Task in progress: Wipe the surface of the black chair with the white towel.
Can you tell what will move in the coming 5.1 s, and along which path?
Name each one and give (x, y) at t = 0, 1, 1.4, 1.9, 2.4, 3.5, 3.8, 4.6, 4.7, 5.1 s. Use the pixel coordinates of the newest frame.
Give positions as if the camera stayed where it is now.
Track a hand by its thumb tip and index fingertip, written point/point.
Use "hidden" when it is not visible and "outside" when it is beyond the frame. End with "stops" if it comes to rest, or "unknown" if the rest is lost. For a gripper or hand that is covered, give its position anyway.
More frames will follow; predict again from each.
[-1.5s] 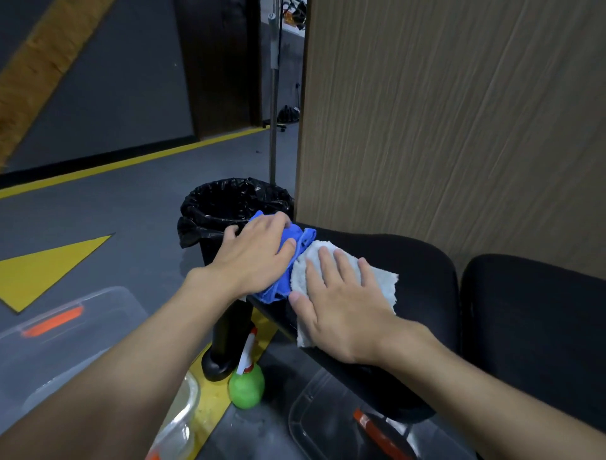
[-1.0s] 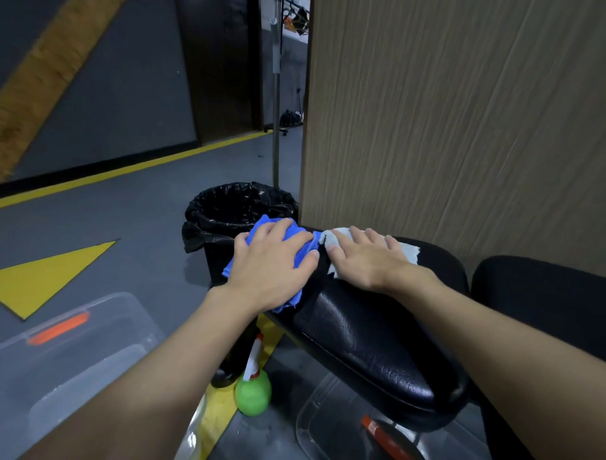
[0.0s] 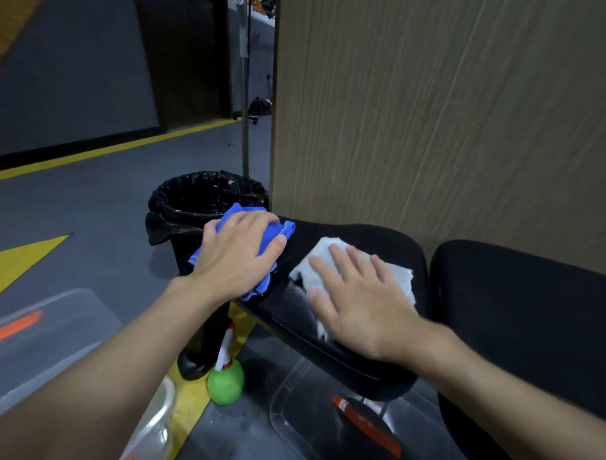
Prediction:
white towel: (350, 281) (334, 235) (375, 245) (312, 257) (344, 294) (348, 315) (383, 334) (394, 291) (396, 282) (399, 281)
left hand: (282, 233)/(280, 220) (270, 232)/(268, 204) (271, 236)/(275, 218) (263, 230)/(264, 221) (260, 230)/(272, 217) (261, 229)/(273, 216) (268, 234)/(274, 218) (341, 279)/(339, 256) (341, 280)/(341, 256) (336, 278)/(339, 259)
right hand: (313, 288)/(311, 253) (299, 225)/(303, 216) (353, 235)/(344, 226) (280, 253)/(286, 231) (301, 299)/(306, 259) (301, 360)/(325, 301) (350, 348)/(389, 300) (361, 271)/(401, 262) (366, 259)/(404, 254) (379, 275)/(398, 268)

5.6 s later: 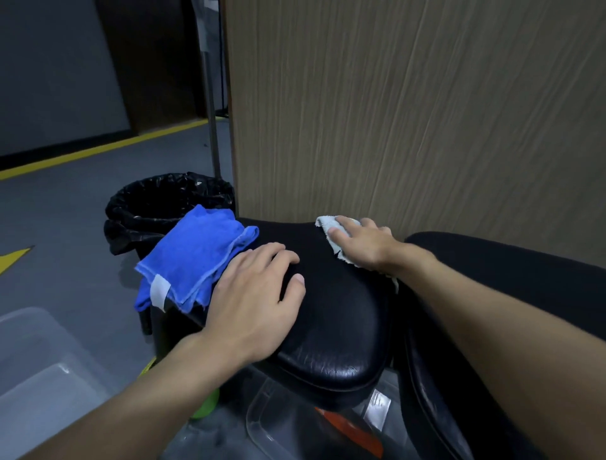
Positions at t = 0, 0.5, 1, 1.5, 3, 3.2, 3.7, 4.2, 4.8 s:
white towel: (348, 239) (280, 228) (335, 241) (501, 376) (521, 422) (501, 367) (477, 256) (547, 355) (598, 369)
left hand: (299, 274)/(298, 258) (289, 272)/(283, 261) (296, 279)/(297, 254) (364, 288)/(374, 269) (387, 292)/(383, 287) (384, 292)/(386, 286) (444, 307)/(434, 292) (437, 308)/(436, 291) (495, 310)/(490, 289)
right hand: (333, 229)/(337, 216) (267, 219)/(262, 215) (324, 238)/(306, 239) (484, 317)/(444, 289) (472, 428)/(438, 350) (462, 355)/(437, 306) (456, 241)/(446, 227) (502, 344)/(476, 297) (557, 351)/(521, 305)

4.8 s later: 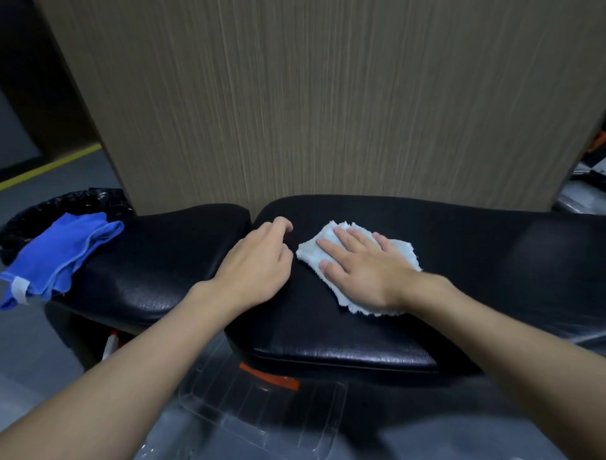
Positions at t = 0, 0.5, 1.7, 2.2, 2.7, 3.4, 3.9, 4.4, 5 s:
white towel: (360, 266) (376, 214) (402, 243) (412, 237) (454, 298) (445, 236) (502, 299) (470, 223) (547, 295)
left hand: (284, 241)/(290, 228) (314, 255)/(312, 242) (335, 245)/(340, 240) (344, 249)/(341, 241) (370, 240)/(371, 233) (384, 244)/(381, 225) (416, 240)/(420, 224) (418, 245)/(421, 228) (450, 243)/(453, 230)
right hand: (326, 259)/(320, 235) (353, 206)/(349, 196) (373, 237)/(365, 219) (386, 229)/(378, 221) (418, 290)/(396, 258) (418, 229)/(407, 217) (465, 291)/(438, 258) (446, 213)/(438, 202) (512, 280)/(479, 251)

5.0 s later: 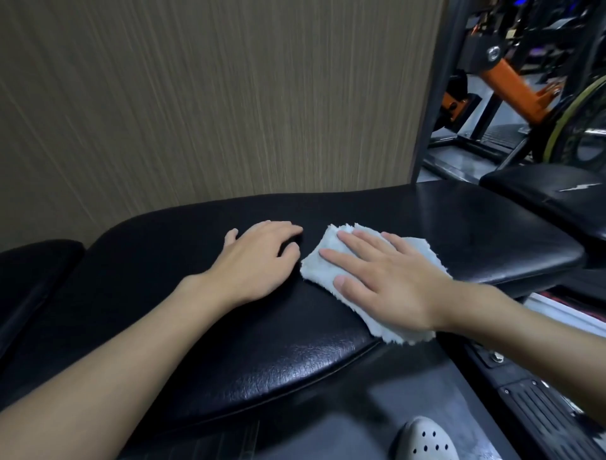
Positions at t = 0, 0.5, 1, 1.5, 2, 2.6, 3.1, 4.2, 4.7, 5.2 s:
white towel: (375, 277) (365, 206) (422, 263) (401, 203) (455, 254) (429, 200) (477, 238) (507, 229) (451, 197) (334, 208)
left hand: (293, 241)/(301, 224) (301, 243)/(306, 227) (329, 230)/(330, 213) (346, 235)/(345, 221) (365, 235)/(358, 221) (388, 241)/(378, 222) (417, 258)/(419, 236) (378, 236)/(384, 230) (310, 243)/(317, 223) (166, 272)/(179, 250)
right hand: (338, 272)/(320, 243) (339, 199)/(335, 189) (392, 260)/(368, 233) (377, 193)/(370, 185) (432, 252)/(402, 226) (406, 192)/(397, 185) (442, 225)/(425, 207) (477, 214)/(469, 200) (424, 187)/(423, 184) (306, 200)/(313, 197)

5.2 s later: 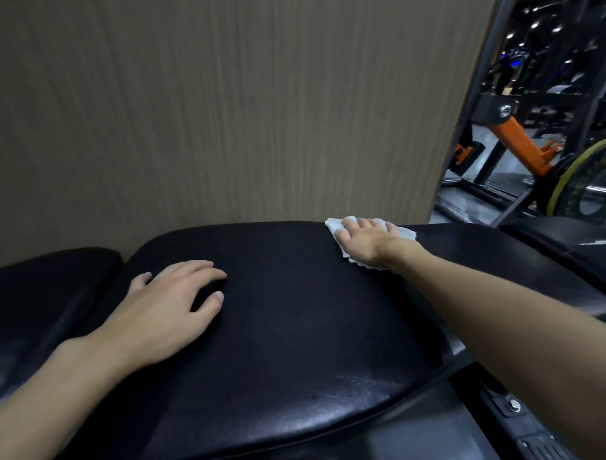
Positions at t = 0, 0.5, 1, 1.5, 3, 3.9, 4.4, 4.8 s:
white towel: (367, 241) (247, 237) (168, 262) (275, 261) (485, 276) (168, 310) (241, 335) (438, 312)
left hand: (221, 290)/(228, 269) (107, 316)/(141, 283) (103, 316)/(129, 298) (229, 306)/(238, 294) (334, 305)/(334, 286) (17, 436)/(54, 374) (138, 393)/(150, 358) (318, 361)/(316, 323)
right hand: (343, 230)/(345, 228) (218, 230)/(226, 224) (123, 265)/(124, 255) (244, 262)/(238, 242) (449, 258)/(448, 248) (104, 320)/(125, 292) (194, 345)/(189, 308) (404, 297)/(387, 274)

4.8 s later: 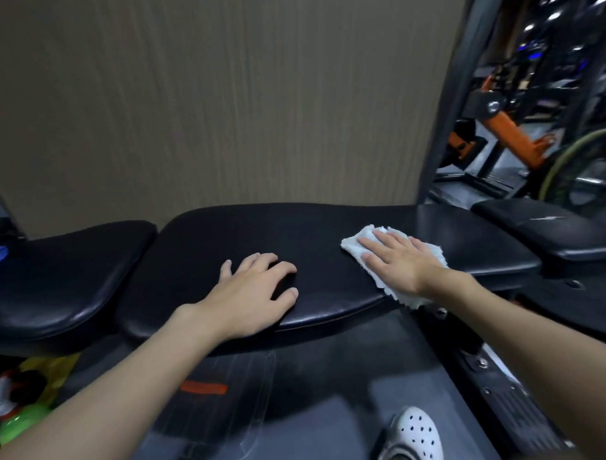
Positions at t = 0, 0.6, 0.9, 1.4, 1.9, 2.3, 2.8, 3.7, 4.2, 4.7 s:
white towel: (393, 263) (490, 261) (404, 273) (230, 300) (194, 315) (206, 315) (315, 304) (510, 273) (477, 236) (424, 215)
left hand: (296, 285)/(298, 265) (335, 281)/(339, 262) (285, 284)/(290, 266) (144, 287)/(162, 275) (102, 297)/(131, 264) (136, 280)/(158, 267) (239, 274)/(251, 262) (397, 247)/(406, 241) (364, 212)/(368, 209) (338, 211)/(346, 205)
right hand: (366, 251)/(357, 237) (461, 244)/(459, 236) (375, 261)/(372, 247) (186, 306)/(194, 276) (146, 350)/(170, 305) (152, 349)/(179, 300) (281, 326)/(294, 290) (499, 266)/(503, 253) (460, 218)/(465, 218) (400, 198)/(400, 203)

